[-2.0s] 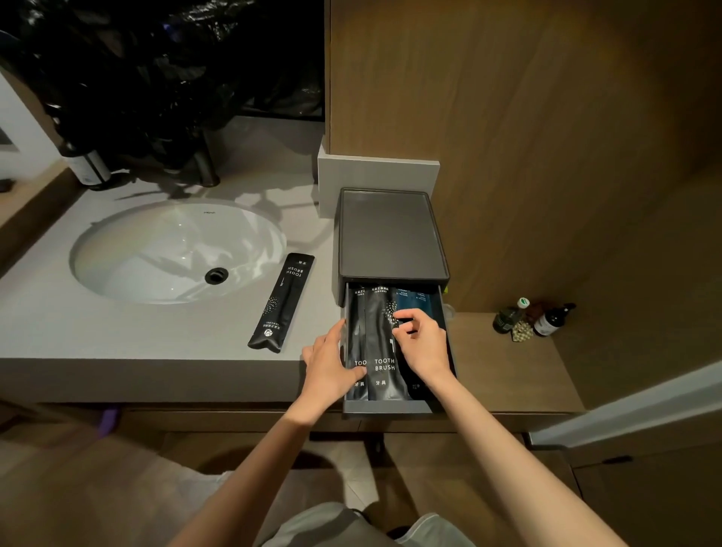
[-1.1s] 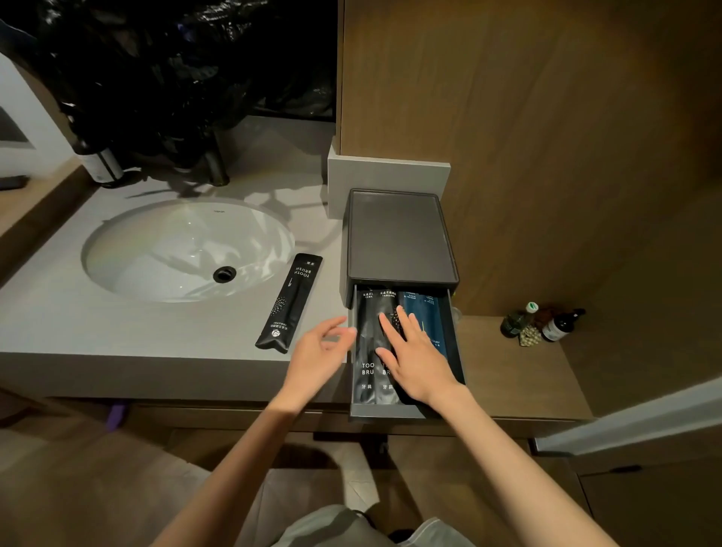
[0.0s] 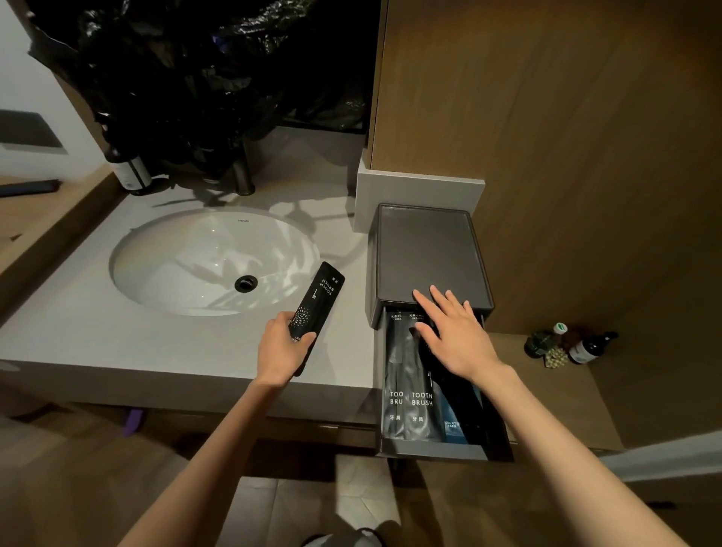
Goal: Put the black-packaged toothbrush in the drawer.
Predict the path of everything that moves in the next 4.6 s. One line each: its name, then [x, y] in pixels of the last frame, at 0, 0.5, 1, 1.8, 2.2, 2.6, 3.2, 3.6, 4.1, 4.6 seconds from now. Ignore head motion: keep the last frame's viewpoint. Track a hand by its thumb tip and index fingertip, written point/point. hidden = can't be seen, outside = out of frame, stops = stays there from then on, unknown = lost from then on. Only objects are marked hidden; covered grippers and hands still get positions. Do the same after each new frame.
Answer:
black toothbrush packet: [315, 310] [370, 307] [458, 353] [459, 380] [447, 375] [442, 374] [441, 375] [442, 381] stops
left hand: [312, 334]/[298, 320] [342, 325]/[348, 295] [427, 333]/[414, 254] [431, 391]/[430, 352] [429, 393]/[426, 352] [433, 399]/[424, 356] [430, 400]/[421, 349] [428, 405]/[417, 350] [413, 379]/[407, 340] [228, 459]/[238, 441]
right hand: [419, 321]/[418, 288] [396, 303]/[385, 274] [489, 357]/[485, 358] [489, 364]/[479, 346] [468, 368]/[463, 343] [439, 382]/[445, 338] [440, 368]/[438, 330] [434, 352]/[435, 317] [437, 368]/[424, 336] [321, 404]/[308, 370]

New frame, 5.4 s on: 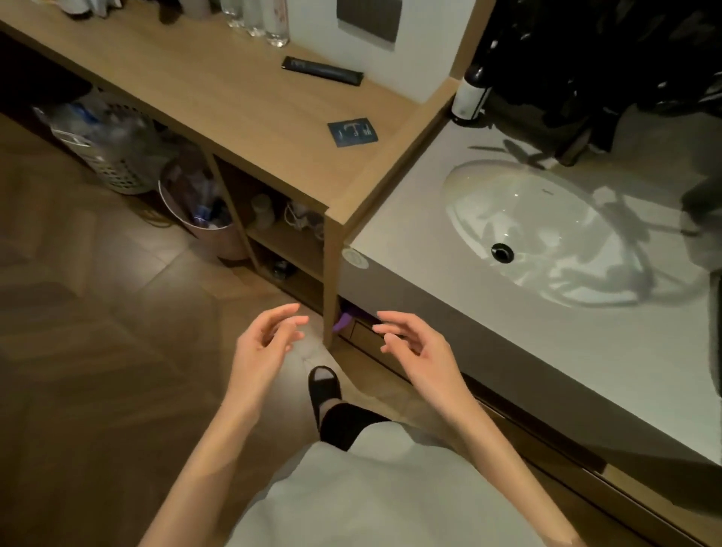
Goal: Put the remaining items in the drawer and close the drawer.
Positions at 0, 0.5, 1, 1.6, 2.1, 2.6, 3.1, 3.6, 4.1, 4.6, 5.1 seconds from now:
black toothbrush packet: [323, 71] [323, 71] [323, 71] [328, 77] [325, 74] [321, 53] [340, 143] [443, 313] [670, 384] outside outside
blue square sachet: [352, 132] [352, 132] [352, 132] [352, 133] [352, 131] [354, 91] [355, 251] [428, 468] outside outside outside
left hand: [299, 316]/[304, 305] [215, 131]/[222, 127] [279, 56]/[281, 47] [316, 76]/[319, 61] [311, 75]/[316, 65] [311, 46]/[313, 50] [320, 135]/[331, 134] [423, 309]/[435, 310] [694, 395]/[713, 366] outside outside
right hand: [388, 334]/[376, 315] [274, 127]/[267, 112] [341, 103]/[351, 95] [343, 133]/[373, 119] [349, 123]/[370, 117] [356, 84]/[358, 76] [347, 249]/[361, 244] [426, 492]/[443, 488] outside outside outside

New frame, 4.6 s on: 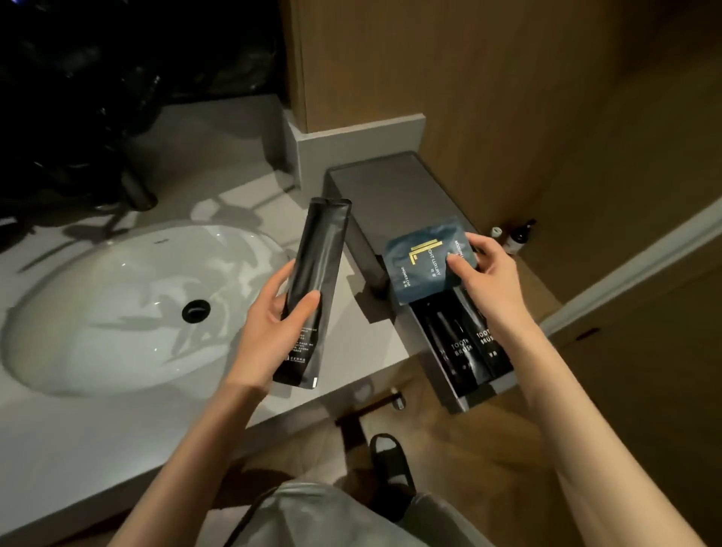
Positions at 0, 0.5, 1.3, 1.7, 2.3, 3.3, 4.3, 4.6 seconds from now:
black toothbrush packet: [314, 293] [361, 277] [471, 335] [506, 310] [552, 315] [554, 327] [529, 324] [512, 323]
blue square sachet: [429, 261] [400, 236] [385, 231] stops
left hand: [317, 291]/[304, 256] [358, 276]/[342, 251] [471, 347]/[437, 300] [518, 352]/[489, 284] [542, 315]/[552, 308] [479, 317]/[439, 278] [498, 333]/[470, 285] [490, 335]/[464, 283]
right hand: [449, 255]/[455, 237] [421, 216]/[424, 201] [468, 297]/[481, 315] [510, 281]/[509, 294] [551, 278]/[545, 251] [544, 296]/[534, 275] [524, 287]/[509, 276] [509, 281]/[489, 273]

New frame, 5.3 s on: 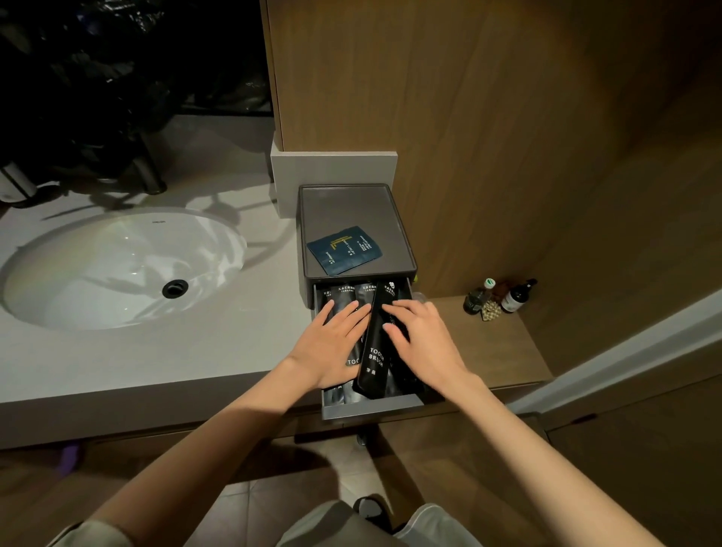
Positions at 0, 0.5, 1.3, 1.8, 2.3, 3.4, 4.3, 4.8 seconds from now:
black toothbrush packet: [379, 338] [388, 324] [404, 311] stops
blue square sachet: [344, 250] [344, 250] [344, 250] [344, 250] [344, 250] [342, 252] [356, 268] [380, 348]
left hand: [371, 359]/[373, 308] [374, 353]/[373, 308] [365, 359]/[349, 306] [363, 345]/[352, 298] [367, 340]/[354, 291] [345, 264]/[317, 226] [337, 254]/[328, 231] [364, 349]/[359, 337]
right hand: [388, 322]/[385, 298] [376, 351]/[376, 310] [373, 364]/[373, 315] [371, 369]/[369, 314] [375, 370]/[369, 317] [367, 259]/[366, 234] [385, 240]/[380, 225] [400, 312]/[394, 302]

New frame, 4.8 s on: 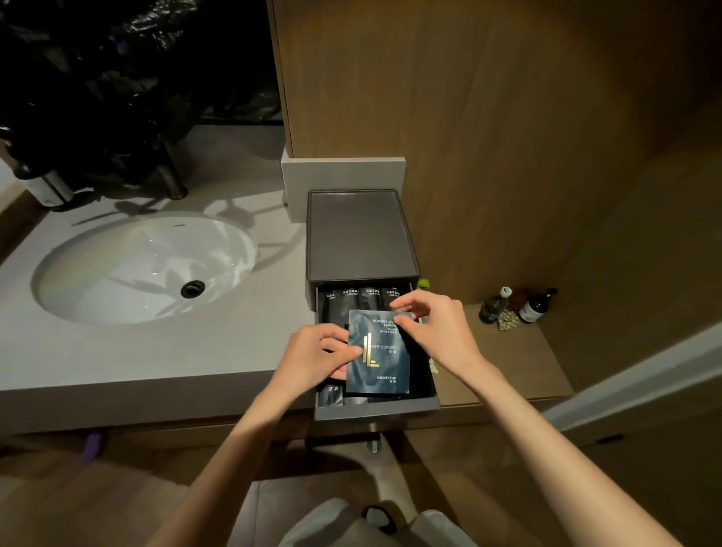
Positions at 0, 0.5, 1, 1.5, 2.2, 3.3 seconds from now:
blue square sachet: [378, 352] [397, 364] [396, 365] [397, 362] [397, 362] hidden
gray organizer drawer: [373, 367] [373, 367] [373, 367] [371, 362] [368, 329] [365, 296]
left hand: [359, 352]/[354, 340] [382, 362]/[371, 350] [376, 362]/[364, 348] [346, 427]/[348, 411] [345, 353]/[343, 327] [348, 290]/[343, 254]
right hand: [396, 316]/[390, 306] [426, 359]/[414, 337] [411, 373]/[405, 353] [400, 412]/[390, 386] [396, 351]/[384, 325] [391, 298]/[379, 261]

